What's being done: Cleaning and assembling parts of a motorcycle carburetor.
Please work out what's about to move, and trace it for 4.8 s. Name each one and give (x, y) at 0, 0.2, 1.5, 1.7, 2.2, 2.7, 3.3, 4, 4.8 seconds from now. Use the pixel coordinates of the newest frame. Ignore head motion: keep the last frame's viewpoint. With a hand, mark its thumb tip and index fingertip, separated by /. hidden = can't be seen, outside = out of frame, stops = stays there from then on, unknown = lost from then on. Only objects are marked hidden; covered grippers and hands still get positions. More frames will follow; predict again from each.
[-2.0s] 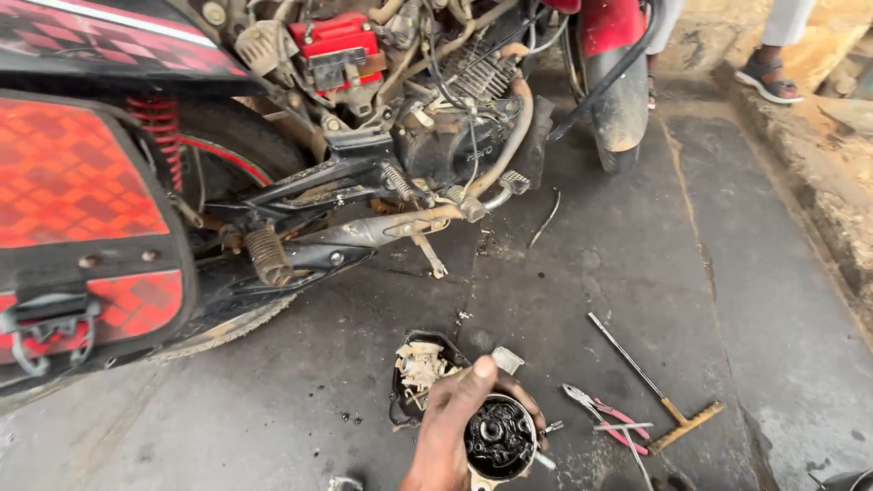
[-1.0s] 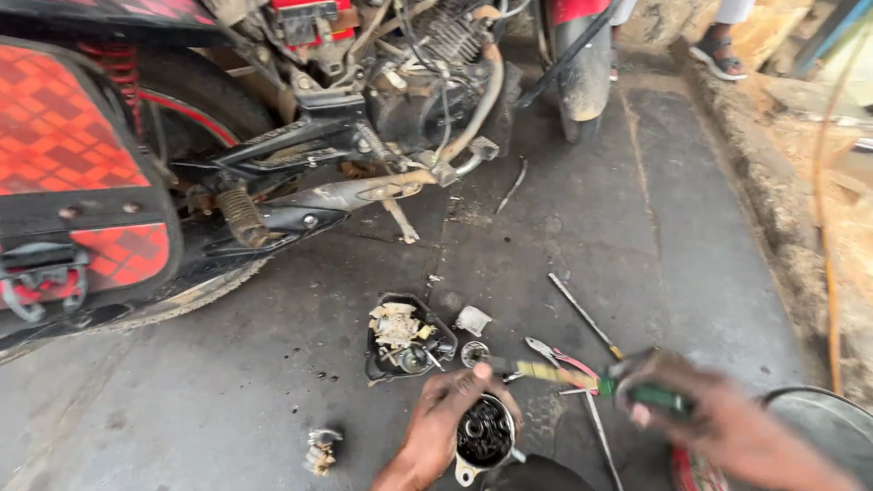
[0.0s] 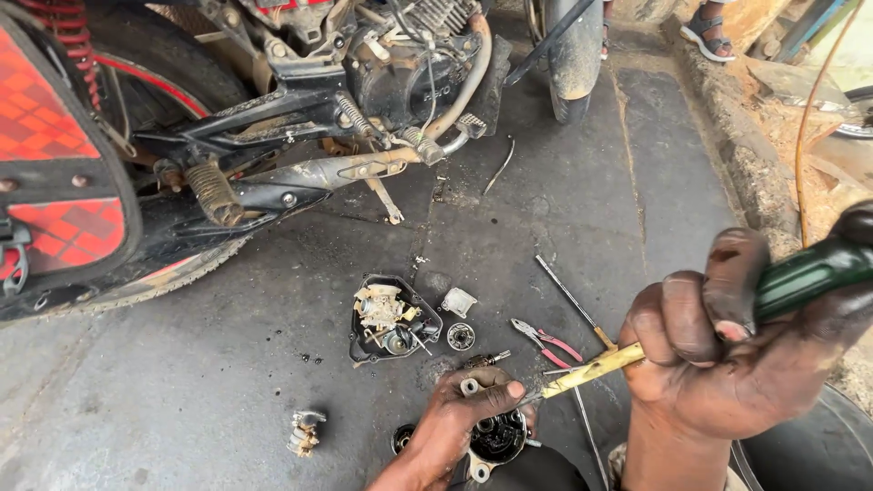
round metal housing with greasy black interior: (496, 434) (496, 432) (518, 450) (519, 440) (507, 421) stops
green-handled screwdriver with yellow shaft: (696, 331) (681, 342) (644, 337) (632, 328) (612, 287) (582, 301) (588, 281) (589, 284) (565, 286)
left hand: (517, 386)/(513, 405) (515, 378)/(520, 401) (499, 388)/(527, 417) (503, 382)/(533, 411) (495, 360)/(521, 389) (484, 358)/(510, 370) (484, 356)/(513, 379) (509, 376)/(524, 386) (495, 363)/(523, 370)
right hand: (872, 307)/(763, 301) (830, 341)/(728, 333) (756, 299)/(728, 294) (756, 256)/(702, 217) (676, 264)/(621, 239) (596, 327)/(549, 285) (590, 318)/(561, 280) (583, 323)/(562, 290) (583, 302)/(530, 299)

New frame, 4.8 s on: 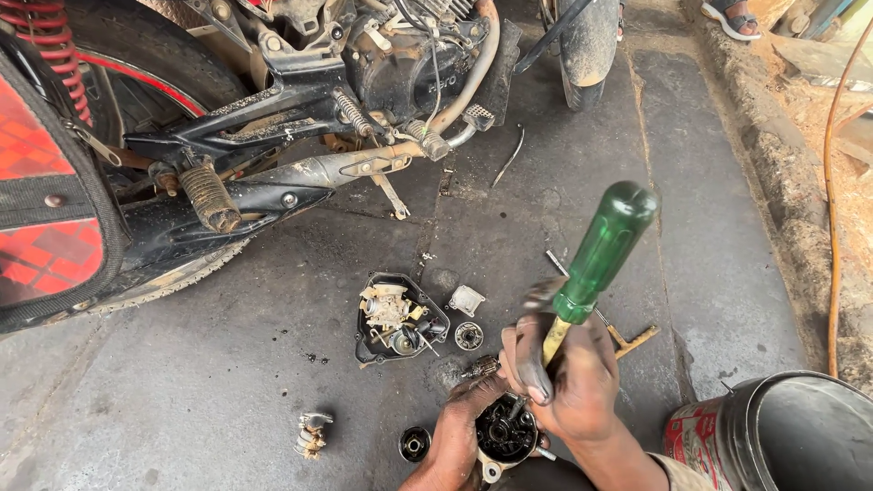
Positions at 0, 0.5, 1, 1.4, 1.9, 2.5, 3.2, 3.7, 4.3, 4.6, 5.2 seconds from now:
round metal housing with greasy black interior: (505, 431) (508, 432) (507, 431) (508, 433) (514, 430) (505, 418) (434, 319) (381, 331) (369, 324) (352, 328) (354, 317)
green-handled screwdriver with yellow shaft: (576, 300) (580, 293) (588, 289) (601, 292) (609, 305) (599, 302) (613, 137) (245, 351) (405, 254) (436, 293) (464, 388)
left hand: (499, 373)/(529, 380) (502, 371)/(531, 378) (502, 371)/(532, 380) (506, 371)/(532, 380) (529, 411)/(518, 367) (494, 356)/(523, 382) (406, 254)/(454, 294) (316, 263)/(388, 276) (316, 272)/(378, 291) (306, 283)/(362, 297) (297, 268)/(364, 285)
right hand: (595, 319)/(536, 314) (579, 330)/(540, 307) (583, 323)/(541, 303) (594, 325)/(548, 311) (600, 325)/(556, 312) (595, 324)/(558, 304) (572, 168)/(540, 161) (390, 325)/(389, 296) (419, 297)/(425, 294) (441, 313)/(448, 299) (428, 316)/(419, 311)

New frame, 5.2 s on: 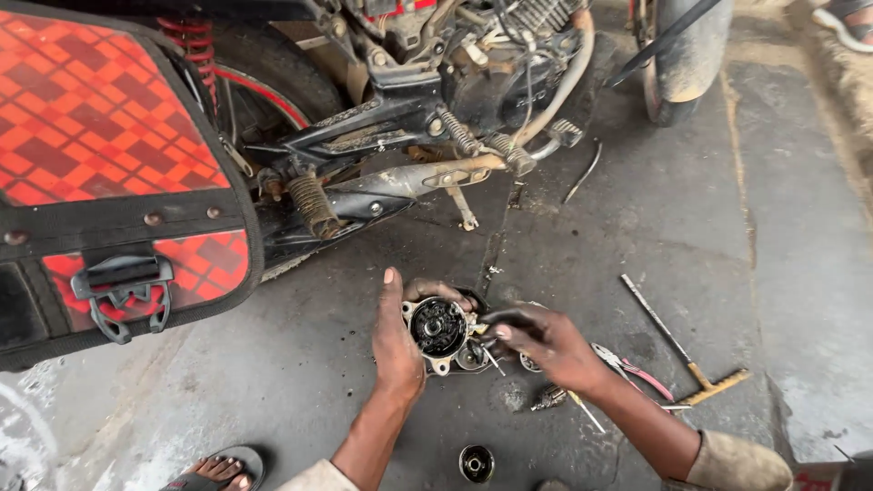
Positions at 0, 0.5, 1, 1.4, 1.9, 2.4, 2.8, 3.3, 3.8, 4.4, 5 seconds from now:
round metal housing with greasy black interior: (438, 327) (444, 340) (447, 349) (448, 353) (452, 349) (450, 349) (448, 336) (458, 326) (462, 329) (467, 337) (467, 345)
small greasy black insert: hidden hidden hidden hidden hidden (502, 278) (498, 322) hidden hidden hidden hidden
left hand: (387, 274)/(449, 296) (391, 286)/(458, 307) (396, 283)/(460, 284) (399, 276)/(462, 294) (399, 277)/(463, 290) (400, 279)/(466, 296) (396, 272)/(465, 290) (400, 269)/(459, 263) (416, 270)/(469, 301) (436, 264)/(479, 311) (448, 266)/(481, 293)
right hand: (503, 330)/(491, 324) (492, 317)/(504, 313) (475, 374)/(460, 343) (471, 381)/(464, 344) (469, 359)/(448, 331) (503, 285)/(502, 265) (512, 316)/(525, 304) (488, 345)/(494, 298) (496, 339)/(492, 325) (499, 362)/(492, 326) (489, 360)/(491, 334)

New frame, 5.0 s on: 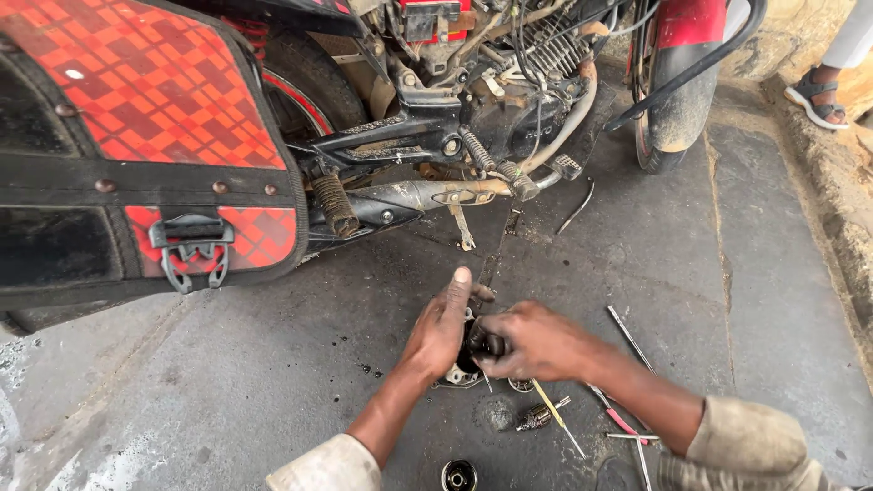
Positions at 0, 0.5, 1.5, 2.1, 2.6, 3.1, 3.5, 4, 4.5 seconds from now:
round metal housing with greasy black interior: (469, 349) (479, 341) (455, 333) (510, 356) (505, 394) stops
small blue plastic bottle: hidden hidden hidden hidden hidden hidden (365, 373) (540, 313) (636, 374)
left hand: (458, 271)/(483, 302) (470, 275)/(479, 282) (423, 287)/(458, 280) (310, 365)/(323, 342) unknown
right hand: (488, 368)/(489, 343) (482, 350)/(491, 342) (477, 364)/(483, 304) (503, 373)/(520, 328) (484, 365)/(482, 331) (423, 399)/(404, 365) (472, 470)/(371, 334) (568, 284)/(531, 300) (660, 357)/(624, 370)

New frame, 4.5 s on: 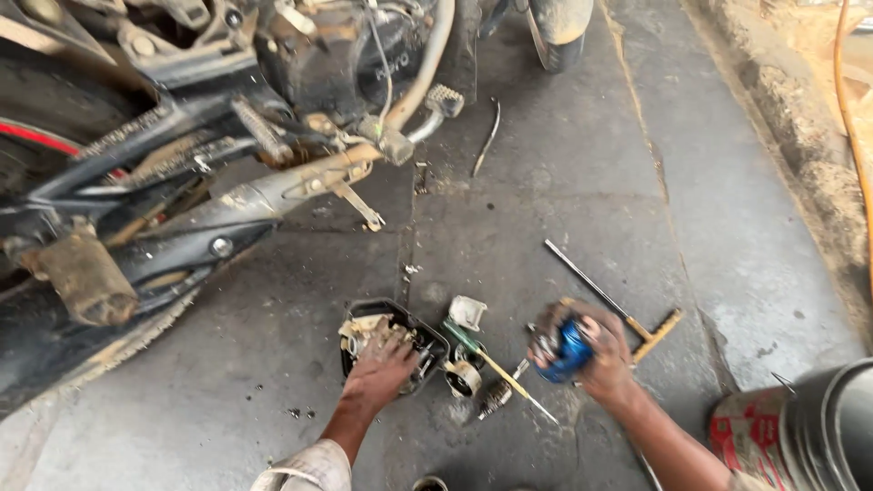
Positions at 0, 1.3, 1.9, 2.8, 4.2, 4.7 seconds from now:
small blue plastic bottle: (566, 349) (588, 341) (650, 372) (480, 331) (403, 350) (413, 346)
dark bottle cap: hidden hidden (526, 319) hidden (502, 326) (502, 326)
metal carburetor body: (366, 336) (366, 336) (366, 336) (342, 346) (369, 361) (365, 353)
left hand: (401, 367)/(412, 347) (388, 122)/(362, 94) (519, 321)/(513, 306) (320, 322)/(338, 319) (343, 361)/(372, 346) (384, 364)/(345, 339)
right hand: (587, 324)/(554, 344) (602, 351)/(573, 362) (674, 349)/(636, 370) (462, 339)/(477, 333) (382, 367)/(427, 361) (397, 365)/(431, 348)

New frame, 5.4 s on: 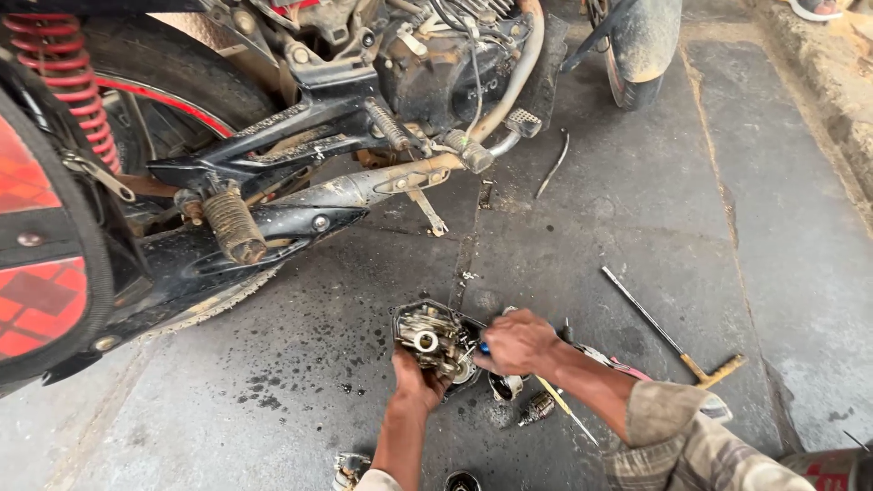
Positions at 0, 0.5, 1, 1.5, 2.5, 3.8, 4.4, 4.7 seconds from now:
small blue plastic bottle: (491, 344) (487, 332) (497, 327) (494, 326) (522, 320) (643, 412) (619, 418) (619, 418)
metal carburetor body: (431, 340) (427, 339) (415, 334) (422, 328) (429, 338) (439, 317) (373, 325) (371, 336)
yellow-green toothbrush: (238, 490) (238, 490) (238, 490) (238, 490) (238, 490) (238, 490) (238, 490) (402, 456)
left hand: (401, 333)/(436, 330) (396, 339)/(430, 329) (404, 343)/(441, 327) (399, 328)/(414, 329) (459, 371)/(456, 321) (423, 302)/(403, 309) (336, 315)/(358, 315) (330, 311)/(354, 315)
right hand: (476, 359)/(505, 348) (464, 349)/(498, 346) (466, 345)/(502, 343) (473, 339)/(499, 337) (481, 351)/(505, 337) (634, 407)/(644, 393) outside/(385, 469) (401, 480)/(399, 446)

